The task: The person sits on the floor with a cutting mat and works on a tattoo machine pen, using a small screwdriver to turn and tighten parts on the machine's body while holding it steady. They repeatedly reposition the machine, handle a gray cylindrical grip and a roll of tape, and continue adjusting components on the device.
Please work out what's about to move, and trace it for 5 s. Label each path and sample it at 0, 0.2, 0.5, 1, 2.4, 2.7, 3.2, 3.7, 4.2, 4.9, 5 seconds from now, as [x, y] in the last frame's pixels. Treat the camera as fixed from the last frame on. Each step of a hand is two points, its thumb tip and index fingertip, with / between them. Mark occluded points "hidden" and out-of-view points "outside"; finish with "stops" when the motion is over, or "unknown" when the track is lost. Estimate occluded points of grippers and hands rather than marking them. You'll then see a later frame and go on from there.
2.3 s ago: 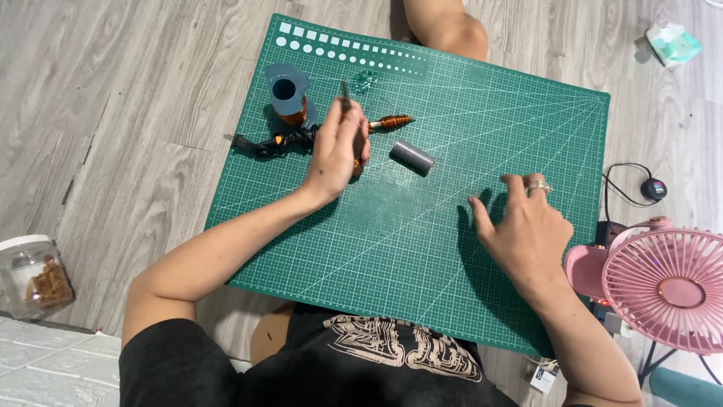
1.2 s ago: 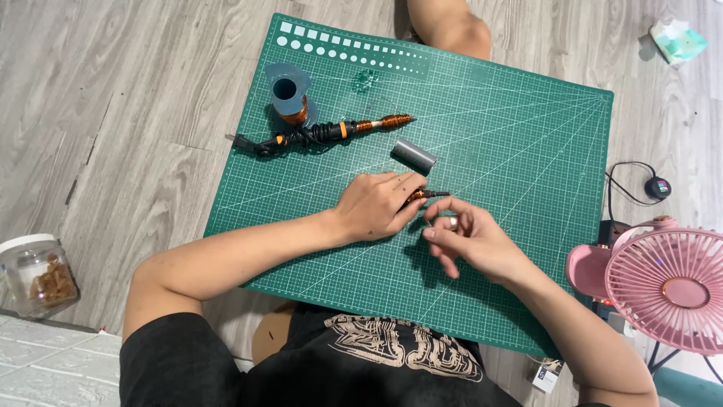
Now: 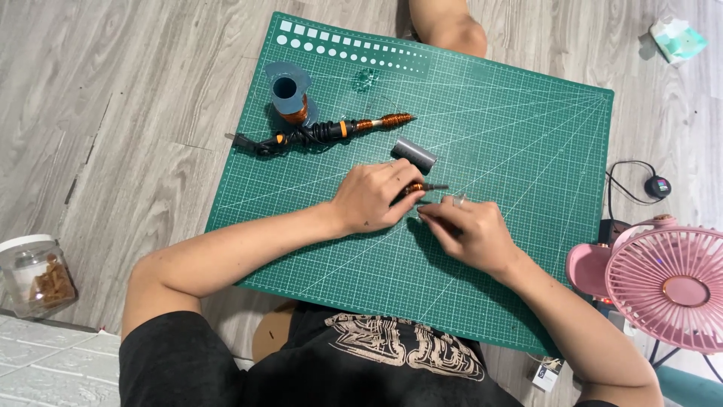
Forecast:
small screwdriver with dark and orange handle: [408, 189] [412, 200] [413, 200] [414, 201] [414, 201] [415, 208] [410, 185] [414, 201] [418, 216] [409, 185] [409, 184]
left hand: [422, 191]/[417, 182] [420, 199]/[419, 189] [416, 204]/[421, 189] [409, 204]/[420, 194] [414, 201]/[431, 192] [418, 206]/[434, 200] [417, 196]/[428, 177] [417, 202]/[426, 192] [419, 213]/[433, 207] [415, 191]/[427, 176] [414, 191]/[427, 174]
right hand: [428, 216]/[425, 213] [435, 207]/[432, 210] [435, 189]/[436, 189] [440, 185]/[437, 183] [446, 185]/[443, 181] [439, 193]/[442, 187] [434, 200]/[431, 196] [440, 199]/[437, 199] [437, 196]/[440, 194] [441, 200]/[430, 194] [441, 200]/[430, 196]

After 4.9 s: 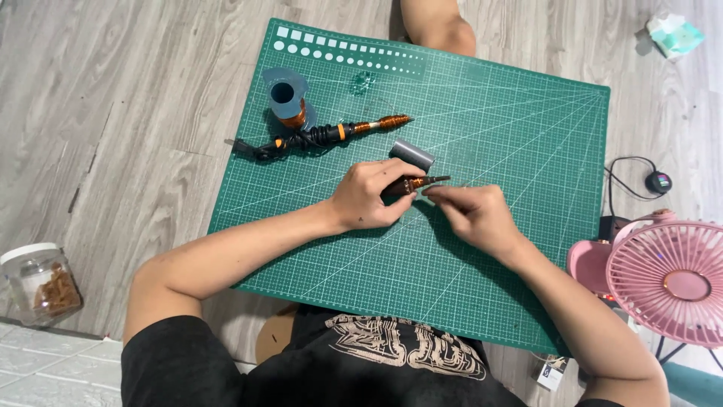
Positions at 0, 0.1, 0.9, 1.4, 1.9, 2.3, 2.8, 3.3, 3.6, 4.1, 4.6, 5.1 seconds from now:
small screwdriver with dark and orange handle: [406, 185] [405, 184] [412, 215] [407, 190] [411, 209] [412, 213] [410, 193] [412, 210] [414, 215] [409, 202] [408, 199] [412, 194]
left hand: [412, 191]/[423, 176] [411, 191]/[423, 174] [414, 212]/[427, 205] [410, 193]/[420, 179] [413, 207]/[421, 199] [414, 211]/[425, 204] [414, 196]/[425, 182] [415, 211]/[425, 198] [415, 212]/[427, 204] [417, 195]/[424, 194] [411, 189]/[419, 188] [413, 193]/[420, 184]
right hand: [438, 199]/[427, 194] [438, 200]/[427, 196] [438, 194]/[439, 193] [432, 202]/[429, 201] [439, 191]/[437, 195] [433, 198]/[435, 192] [430, 214]/[425, 211] [440, 194]/[442, 190] [445, 186]/[444, 182] [453, 191]/[450, 180] [455, 188]/[442, 182] [450, 196]/[439, 188]

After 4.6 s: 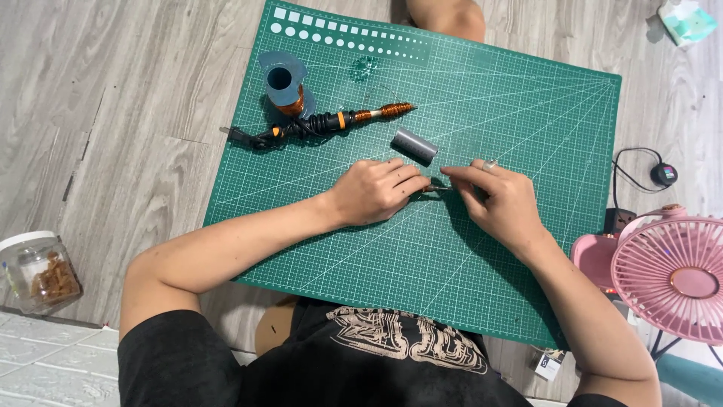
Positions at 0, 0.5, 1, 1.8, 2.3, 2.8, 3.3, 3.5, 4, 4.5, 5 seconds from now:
small screwdriver with dark and orange handle: [411, 191] [415, 186] [413, 186] [418, 199] [410, 182] [413, 189] [417, 204] [417, 202] [411, 181] [415, 206] [413, 191]
left hand: [414, 181]/[422, 180] [417, 185]/[424, 175] [416, 186]/[424, 174] [419, 195]/[430, 186] [418, 183]/[427, 169] [420, 188]/[426, 176] [422, 198]/[431, 193] [421, 202]/[431, 193] [417, 184]/[427, 168] [419, 204]/[429, 197] [421, 195]/[432, 184]
right hand: [460, 180]/[447, 174] [454, 188]/[443, 180] [442, 206]/[432, 201] [473, 176]/[445, 167] [443, 203]/[431, 194] [450, 201]/[428, 175] [464, 187]/[438, 176] [460, 180]/[443, 174] [434, 203]/[426, 202] [441, 190]/[441, 190] [441, 191]/[439, 188]

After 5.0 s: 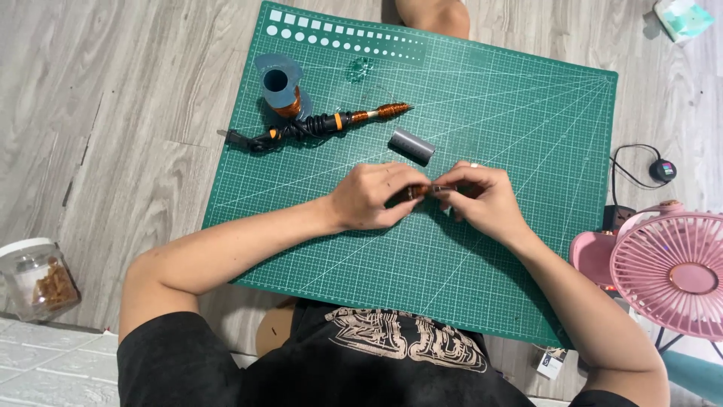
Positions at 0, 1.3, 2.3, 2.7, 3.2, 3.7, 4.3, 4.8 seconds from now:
small screwdriver with dark and orange handle: [410, 192] [395, 170] [359, 120] [388, 157] [404, 181] [412, 198] [412, 211] [404, 181]
left hand: [418, 196]/[429, 185] [400, 148]/[411, 155] [365, 113]/[374, 121] [403, 153]/[406, 155] [413, 182]/[420, 168] [415, 199]/[419, 181] [419, 211]/[421, 202] [417, 186]/[415, 174]
right hand: [438, 192]/[436, 189] [402, 249]/[395, 236] [472, 182]/[486, 180] [436, 208]/[483, 137] [432, 197]/[421, 197] [453, 192]/[422, 186] [454, 183]/[433, 192] [426, 215]/[416, 203]

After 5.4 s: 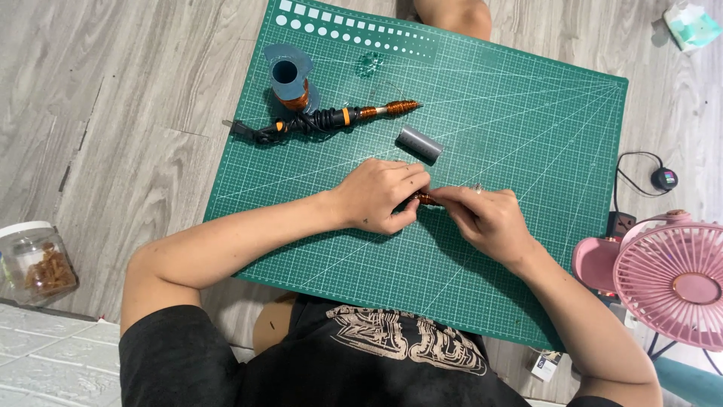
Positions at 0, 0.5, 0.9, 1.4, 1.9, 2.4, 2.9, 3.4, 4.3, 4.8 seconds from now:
small screwdriver with dark and orange handle: [417, 198] [417, 208] [420, 218] [417, 184] [421, 184] [423, 184] [425, 194] [427, 199] [422, 187] [425, 194]
left hand: [415, 200]/[423, 188] [414, 213]/[430, 190] [410, 221]/[434, 206] [419, 191]/[438, 173] [423, 187]/[438, 170] [423, 188]/[439, 171] [421, 195]/[438, 181] [424, 193]/[442, 190] [421, 186]/[436, 175] [417, 194]/[436, 183]
right hand: [447, 198]/[435, 194] [447, 190]/[436, 189] [440, 193]/[433, 194] [451, 181]/[441, 174] [453, 188]/[445, 182] [456, 192]/[447, 187] [457, 188]/[454, 184] [452, 187]/[454, 181] [446, 194]/[446, 192] [451, 182]/[451, 180]

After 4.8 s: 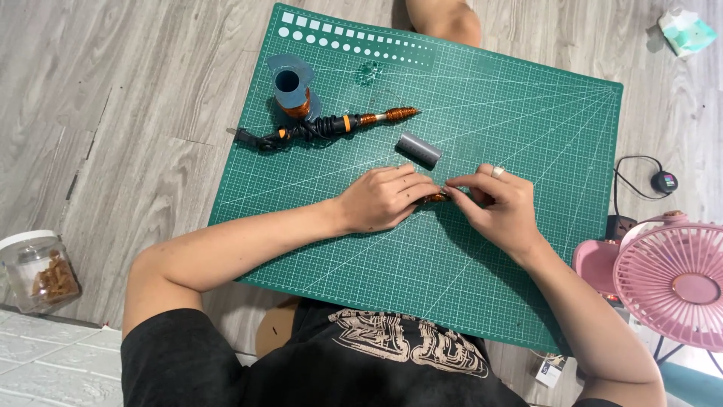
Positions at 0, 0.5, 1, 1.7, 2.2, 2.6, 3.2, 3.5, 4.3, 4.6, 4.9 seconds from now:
small screwdriver with dark and orange handle: [425, 199] [425, 204] [417, 183] [424, 201] [419, 191] [415, 182] [423, 205] [426, 209] [415, 182] [414, 191] [411, 188]
left hand: [417, 199]/[435, 189] [424, 198]/[437, 195] [420, 187]/[431, 173] [417, 201]/[437, 191] [421, 192]/[435, 182] [418, 183]/[430, 170] [417, 200]/[432, 193] [424, 201]/[441, 201] [418, 184]/[426, 172] [429, 193]/[428, 183] [427, 191]/[424, 184]
right hand: [450, 187]/[450, 185] [452, 186]/[449, 181] [435, 201]/[433, 199] [452, 183]/[452, 182] [444, 196]/[444, 191] [440, 202]/[435, 198] [449, 198]/[448, 198] [450, 195]/[451, 192] [435, 215]/[433, 212] [433, 216]/[429, 216] [448, 197]/[450, 189]

